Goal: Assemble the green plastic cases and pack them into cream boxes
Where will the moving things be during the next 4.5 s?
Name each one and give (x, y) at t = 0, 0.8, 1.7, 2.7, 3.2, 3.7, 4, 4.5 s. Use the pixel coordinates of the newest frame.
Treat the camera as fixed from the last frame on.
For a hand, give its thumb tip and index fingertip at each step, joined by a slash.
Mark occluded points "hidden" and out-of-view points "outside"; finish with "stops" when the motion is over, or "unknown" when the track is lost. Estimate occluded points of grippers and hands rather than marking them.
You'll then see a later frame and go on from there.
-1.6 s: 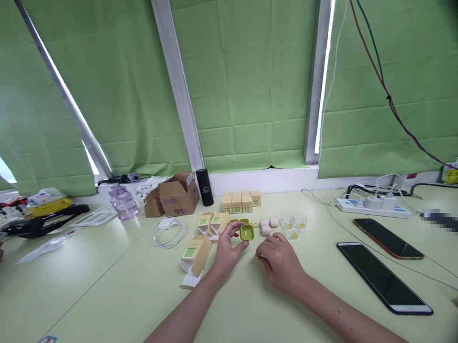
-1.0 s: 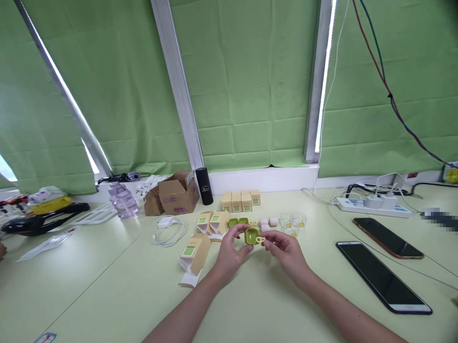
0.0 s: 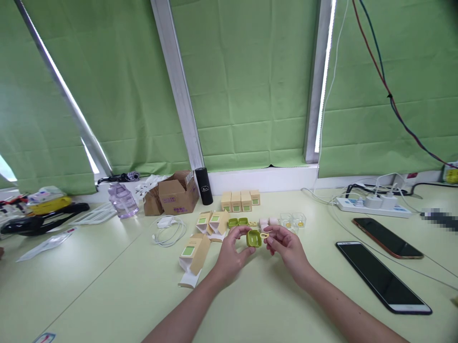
green plastic cap: (254, 238) (257, 243) (258, 246) (258, 247) (256, 242) (261, 240) stops
small yellow plastic loop piece: (264, 236) (261, 243) hidden hidden (256, 242) (255, 241) (254, 240) hidden
left hand: (255, 248)/(251, 230) (256, 254)/(258, 236) (258, 255)/(261, 237) (257, 256)/(261, 238) (255, 251)/(256, 234) (252, 243)/(254, 237) (253, 241)/(254, 242) (254, 241)/(255, 248)
right hand: (266, 236)/(264, 232) (267, 245)/(260, 242) (266, 245)/(261, 247) (266, 245)/(260, 249) (268, 250)/(258, 232) (270, 248)/(260, 228) (270, 248)/(260, 231) (270, 250)/(260, 235)

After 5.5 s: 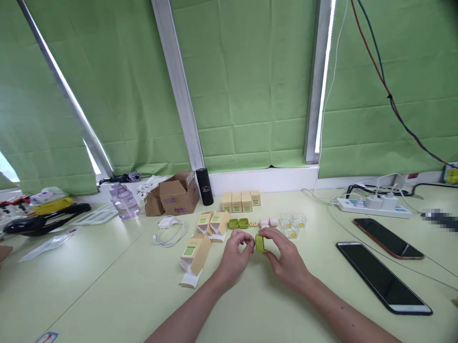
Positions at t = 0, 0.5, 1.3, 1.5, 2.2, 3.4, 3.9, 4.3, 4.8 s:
green plastic cap: (260, 244) (260, 243) (262, 242) (262, 241) (259, 240) (259, 240) (259, 239) (259, 238) (261, 234)
left hand: (254, 241)/(254, 249) (253, 240)/(252, 249) (252, 239)/(251, 248) (250, 238)/(251, 242) (258, 250)/(256, 233) (257, 248)/(257, 233) (257, 248)/(257, 232) (257, 247)/(256, 232) (252, 246)/(253, 228)
right hand: (270, 250)/(259, 236) (270, 250)/(260, 235) (271, 249)/(261, 234) (271, 249)/(261, 233) (268, 248)/(259, 237) (268, 247)/(257, 240) (268, 246)/(256, 242) (268, 246)/(257, 240) (268, 238)/(264, 239)

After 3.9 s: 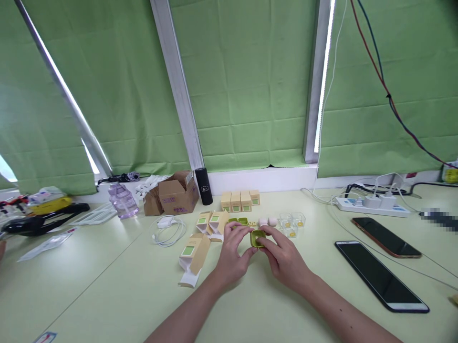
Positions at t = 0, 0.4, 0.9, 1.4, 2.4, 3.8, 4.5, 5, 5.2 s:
green plastic cap: (258, 238) (258, 237) (259, 233) (261, 242) (250, 225) (245, 227) (248, 231) stops
left hand: (256, 247)/(256, 232) (256, 246)/(255, 231) (250, 245)/(252, 228) (251, 248)/(261, 234) (257, 234)/(248, 219) (250, 235)/(241, 221) (250, 239)/(245, 224) stops
right hand: (267, 246)/(255, 241) (267, 246)/(256, 239) (267, 237)/(263, 238) (267, 235)/(267, 244) (273, 237)/(268, 234) (267, 226)/(266, 230) (264, 234)/(267, 226) stops

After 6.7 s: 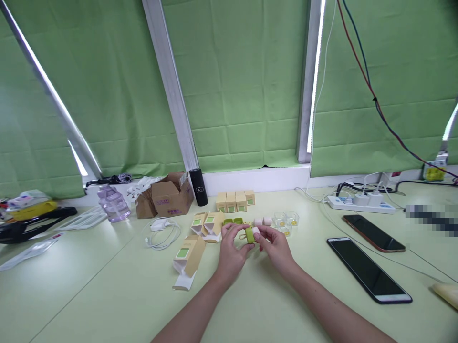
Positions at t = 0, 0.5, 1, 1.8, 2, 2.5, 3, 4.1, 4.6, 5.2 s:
left hand: (250, 244)/(248, 228) (250, 239)/(249, 222) (247, 237)/(249, 221) (252, 234)/(253, 222) (251, 234)/(254, 224) (253, 232)/(253, 224) (251, 233)/(252, 223) (256, 236)/(254, 224) stops
right hand: (254, 233)/(252, 229) (255, 231)/(252, 224) (253, 234)/(253, 228) (255, 241)/(248, 230) (256, 241)/(247, 230) (257, 240)/(247, 233) (256, 241)/(247, 233) (257, 243)/(246, 232) stops

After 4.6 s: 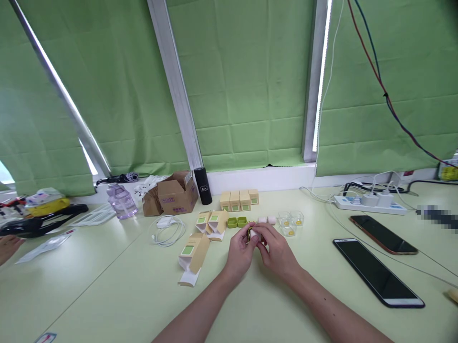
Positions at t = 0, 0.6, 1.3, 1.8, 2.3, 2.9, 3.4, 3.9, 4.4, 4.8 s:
green plastic cap: (250, 232) (255, 229) (257, 226) (255, 230) (254, 229) (245, 223) (242, 221) (240, 219) (241, 220) (243, 222)
pale pink plastic insert: (255, 235) (255, 234) (261, 221) hidden hidden hidden (246, 224) (244, 223) (245, 224) (248, 226)
clear plastic case with yellow print: (289, 231) (289, 231) (289, 231) (289, 231) (284, 231) (279, 231) (264, 240) (266, 227) (264, 227) (259, 231)
left hand: (260, 234)/(258, 223) (261, 236)/(256, 220) (248, 231)/(245, 217) (248, 239)/(257, 226) (252, 236)/(252, 223) (246, 225)/(242, 220) (243, 221)/(242, 222) (239, 220)/(242, 222) (239, 220)/(242, 222) (243, 222)/(246, 225)
right hand: (262, 241)/(250, 231) (263, 242)/(254, 225) (263, 226)/(264, 220) (261, 225)/(261, 224) (270, 223)/(270, 224) (288, 234)/(282, 234) (274, 246)/(266, 229) (270, 225)/(263, 222) (270, 224)/(266, 222) (263, 233)/(266, 225)

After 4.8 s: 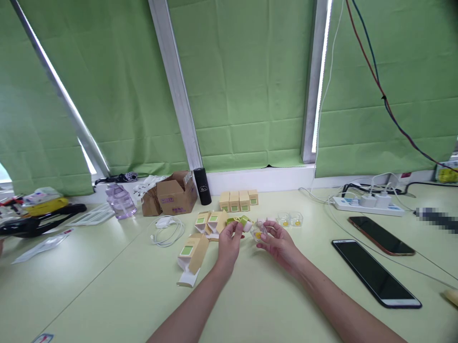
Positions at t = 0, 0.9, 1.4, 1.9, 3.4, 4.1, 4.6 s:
green plastic cap: (243, 223) (248, 224) (249, 225) (251, 227) (254, 230) (254, 229) (259, 227)
small yellow plastic loop piece: hidden (243, 221) (243, 222) (245, 223) (253, 223) (254, 222) hidden
pale pink plastic insert: (248, 227) (253, 231) (253, 232) (254, 233) hidden hidden hidden
left hand: (242, 222)/(246, 226) (249, 226)/(248, 225) (249, 227)/(249, 226) (250, 228)/(252, 228) (255, 238)/(250, 224) stops
right hand: (262, 234)/(265, 226) (259, 236)/(263, 228) (258, 240)/(263, 228) (257, 242)/(261, 227) (259, 237)/(259, 224) (263, 231)/(260, 222) (270, 225)/(265, 222)

